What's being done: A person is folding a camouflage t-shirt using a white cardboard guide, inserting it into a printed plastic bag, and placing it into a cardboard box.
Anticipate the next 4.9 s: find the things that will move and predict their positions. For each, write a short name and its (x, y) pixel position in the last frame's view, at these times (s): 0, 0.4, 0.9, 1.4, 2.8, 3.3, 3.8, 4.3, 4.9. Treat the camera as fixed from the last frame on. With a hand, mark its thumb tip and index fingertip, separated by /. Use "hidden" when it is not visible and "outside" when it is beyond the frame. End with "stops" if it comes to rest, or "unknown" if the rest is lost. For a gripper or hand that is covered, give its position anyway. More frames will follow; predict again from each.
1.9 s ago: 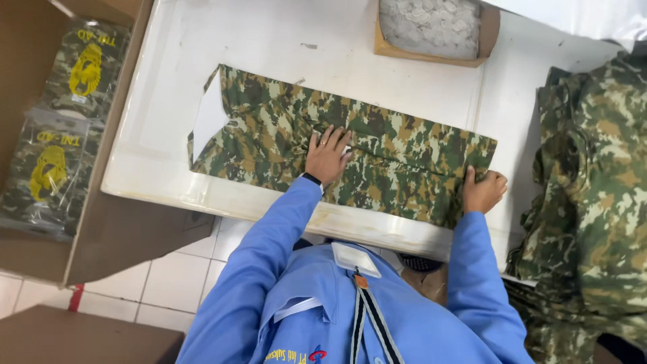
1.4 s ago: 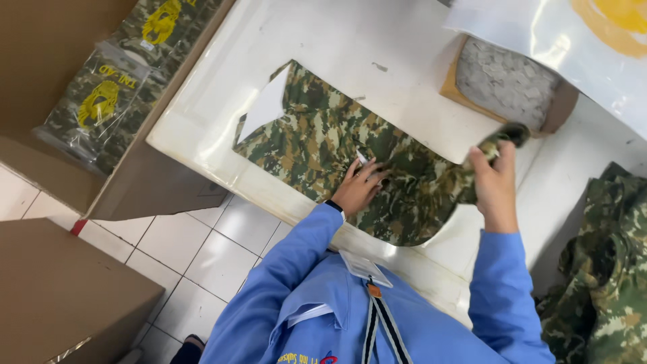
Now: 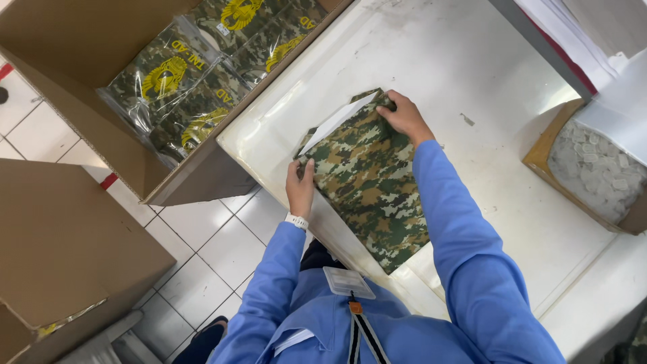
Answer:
camouflage t-shirt: (372, 182) (373, 177) (413, 143) (462, 186) (465, 215) stops
clear plastic bag with yellow print: hidden hidden hidden hidden outside outside (473, 227) (449, 215) (444, 180)
left hand: (311, 165)/(301, 164) (307, 163)/(290, 160) (364, 102)/(364, 65) (383, 233)/(396, 232) outside (581, 234)/(587, 204) (417, 213)/(401, 169) (445, 264)/(433, 260) (467, 231)/(467, 216)
right hand: (375, 113)/(385, 100) (373, 106)/(383, 95) (509, 106)/(513, 99) (480, 286)/(480, 275) outside outside (485, 307)/(485, 302) (436, 266)/(444, 270) (437, 243)/(443, 250)

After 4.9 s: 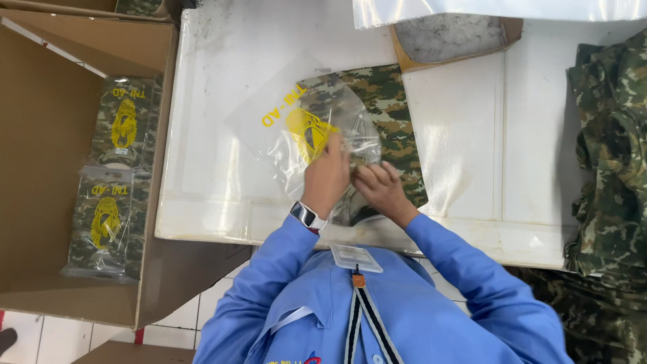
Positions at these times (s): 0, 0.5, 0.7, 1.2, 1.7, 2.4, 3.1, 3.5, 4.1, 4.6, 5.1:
camouflage t-shirt: (366, 140) (366, 140) (366, 140) (359, 151) (386, 185) (353, 174) (357, 166) (361, 146) (364, 141) (352, 146) (342, 174)
clear plastic bag with yellow print: (308, 136) (287, 110) (275, 63) (246, 56) (259, 64) (265, 67) (281, 68) (261, 64) (252, 64) (260, 59) (312, 53)
left hand: (348, 159)/(342, 148) (331, 172)/(335, 163) (299, 132)/(311, 116) (294, 112)/(300, 100) (313, 112)/(316, 101) (295, 140)/(296, 126) (273, 156)/(267, 157) (273, 150)/(269, 152) (282, 162)/(276, 159) (290, 152)/(280, 143) (274, 135)/(269, 132)
right hand: (355, 182)/(358, 185) (306, 130)/(306, 107) (271, 79)/(266, 50) (411, 130)/(422, 122) (398, 144)/(398, 132) (353, 113)/(355, 100) (293, 194)/(283, 173) (306, 178)/(292, 168) (299, 161)/(293, 151) (361, 85)/(375, 66) (377, 134)/(388, 125)

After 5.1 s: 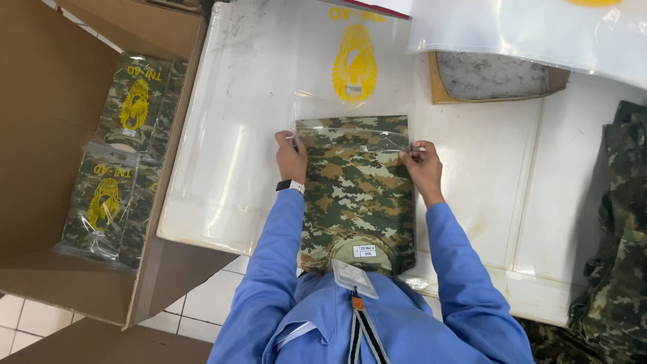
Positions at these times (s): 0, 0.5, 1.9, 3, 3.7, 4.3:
camouflage t-shirt: (358, 194) (358, 194) (277, 60) (274, 52) stops
clear plastic bag with yellow print: (354, 73) (363, 122) (278, 64) (275, 54) stops
left hand: (295, 145)/(291, 141) (305, 206)/(299, 209) (223, 143)/(216, 130) (470, 265)/(489, 260) (525, 314)/(538, 319) outside
right hand: (403, 160)/(415, 152) (416, 225)/(416, 222) (316, 99)/(325, 95) outside outside outside

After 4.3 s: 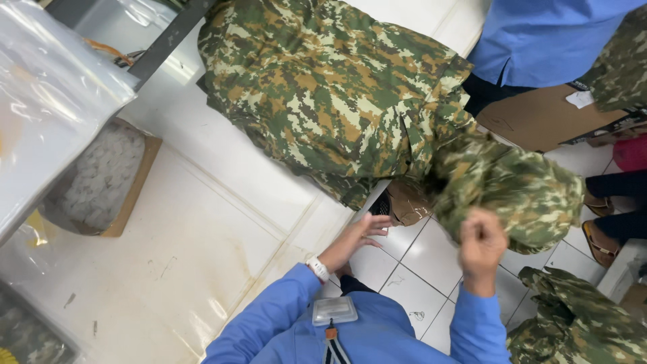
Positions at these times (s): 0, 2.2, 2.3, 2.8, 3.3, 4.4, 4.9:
camouflage t-shirt: (425, 136) outside outside (141, 345) (152, 331) outside outside
right hand: (468, 221)/(465, 224) outside outside (240, 241)/(249, 215) (210, 202)/(213, 179) outside outside

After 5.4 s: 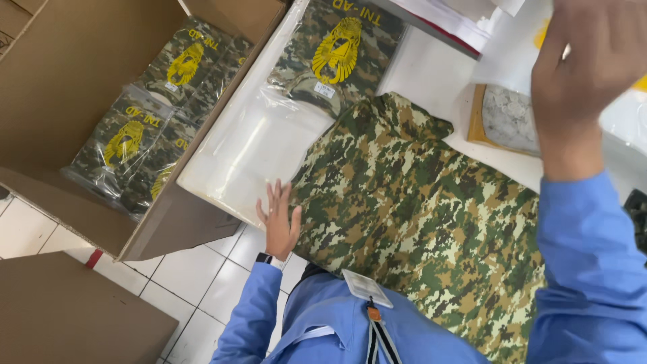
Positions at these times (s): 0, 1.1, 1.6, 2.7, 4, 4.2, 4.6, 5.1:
camouflage t-shirt: (425, 222) (425, 222) (425, 222) (425, 222) (447, 238) (433, 250) (432, 252) (422, 260)
white cardboard guide: (516, 8) (395, 223) (363, 210) (357, 209) (346, 229) (346, 233) (346, 228) (297, 165)
left hand: (297, 211)/(290, 187) (294, 201)/(297, 180) (260, 205)/(253, 186) (286, 197)/(267, 169) (300, 179)/(313, 175) (299, 185)/(311, 179) (302, 183)/(312, 178) (314, 189)/(307, 190)
right hand: (550, 57)/(529, 43) (448, 275)/(454, 274) (412, 258)/(417, 259) (408, 254)/(422, 252) (541, 339)/(532, 327) (522, 294)/(528, 284) (391, 196)/(392, 189) (446, 315)/(451, 305)

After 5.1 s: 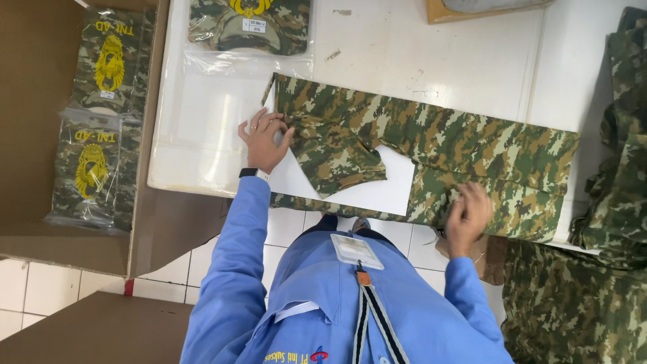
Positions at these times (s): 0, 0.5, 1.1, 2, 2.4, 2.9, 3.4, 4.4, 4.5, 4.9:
camouflage t-shirt: (425, 157) (420, 161) (439, 184) (403, 146) (365, 150) (395, 151) (401, 143) (401, 128) (390, 134) (386, 134)
small clear plastic clip: hidden hidden hidden hidden hidden hidden hidden (380, 4) (318, 78) (276, 141)
left hand: (292, 135)/(285, 139) (300, 222)/(293, 210) (306, 189)/(310, 196) (271, 169)/(265, 165) (276, 157)/(267, 161) (289, 140)/(284, 134) (281, 151)/(270, 145) stops
right hand: (465, 207)/(466, 195) (517, 247)/(532, 241) (603, 239)/(605, 230) (314, 131)/(321, 114) (338, 109)/(336, 95) (293, 142)/(298, 137) (300, 130)/(303, 130) (382, 12)/(376, 7) (329, 79)/(325, 69) (285, 142)/(280, 141)

